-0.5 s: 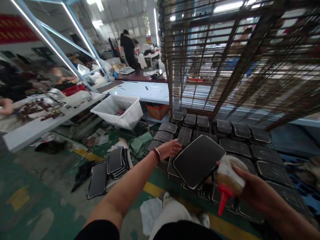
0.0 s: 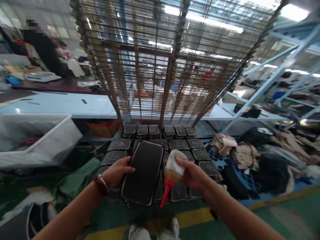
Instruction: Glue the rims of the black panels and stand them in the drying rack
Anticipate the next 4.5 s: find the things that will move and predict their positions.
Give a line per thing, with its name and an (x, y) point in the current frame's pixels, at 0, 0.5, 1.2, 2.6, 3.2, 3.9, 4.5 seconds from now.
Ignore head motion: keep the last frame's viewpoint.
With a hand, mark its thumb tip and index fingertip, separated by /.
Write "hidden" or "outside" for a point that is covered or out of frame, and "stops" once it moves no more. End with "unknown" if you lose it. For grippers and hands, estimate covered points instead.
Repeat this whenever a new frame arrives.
glue bottle with red nozzle: (175, 167) (201, 144) (201, 147) (196, 170) (192, 180) (175, 171) (178, 176)
black rounded panel: (143, 172) (149, 181) (149, 176) (145, 175) (142, 172) (153, 180) (149, 176)
left hand: (138, 172)/(142, 163) (142, 178)/(148, 168) (144, 172)/(148, 163) (143, 166)/(144, 159) (135, 165)/(138, 161) (145, 172)/(143, 164) (142, 168)/(143, 161)
right hand: (176, 159)/(171, 158) (205, 140)/(204, 137) (206, 142)/(204, 141) (201, 169)/(200, 158) (197, 180)/(194, 169) (179, 167)/(182, 159) (183, 170)/(183, 166)

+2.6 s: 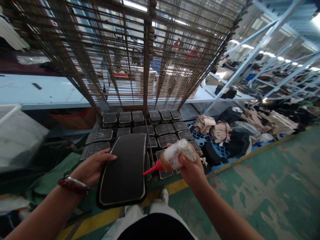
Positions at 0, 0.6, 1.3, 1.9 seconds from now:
glue bottle with red nozzle: (175, 156) (173, 166) (155, 160) (159, 164)
black rounded panel: (123, 168) (121, 165) (132, 171) (128, 168)
left hand: (120, 160)/(121, 151) (112, 159)/(115, 154) (122, 164)/(120, 157) (119, 161)/(120, 153)
right hand: (180, 155)/(181, 143) (177, 165)/(175, 154) (158, 155)/(162, 146) (163, 157)/(165, 152)

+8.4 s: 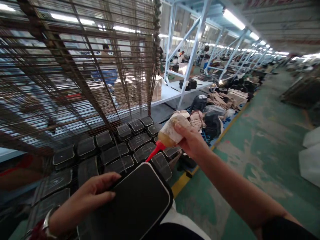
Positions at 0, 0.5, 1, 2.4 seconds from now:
glue bottle with red nozzle: (173, 131) (163, 136) (160, 137) (172, 141)
black rounded panel: (127, 207) (117, 215) (114, 216) (109, 199)
left hand: (119, 192)/(127, 183) (107, 198)/(116, 193) (103, 200)/(112, 196) (98, 188)/(97, 177)
right hand: (177, 125)/(174, 125) (164, 130)/(163, 127) (161, 132)/(161, 129) (175, 136)/(176, 135)

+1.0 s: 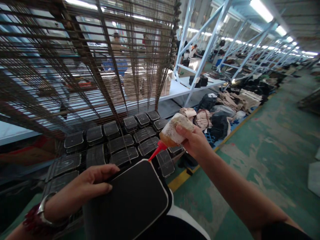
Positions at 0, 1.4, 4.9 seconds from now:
glue bottle with red nozzle: (175, 131) (187, 137) (168, 153)
black rounded panel: (126, 203) (121, 187) hidden
left hand: (116, 187)/(124, 184) (111, 175)/(110, 164) unknown
right hand: (177, 127)/(176, 124) (191, 132)/(190, 131) (170, 153)/(173, 141)

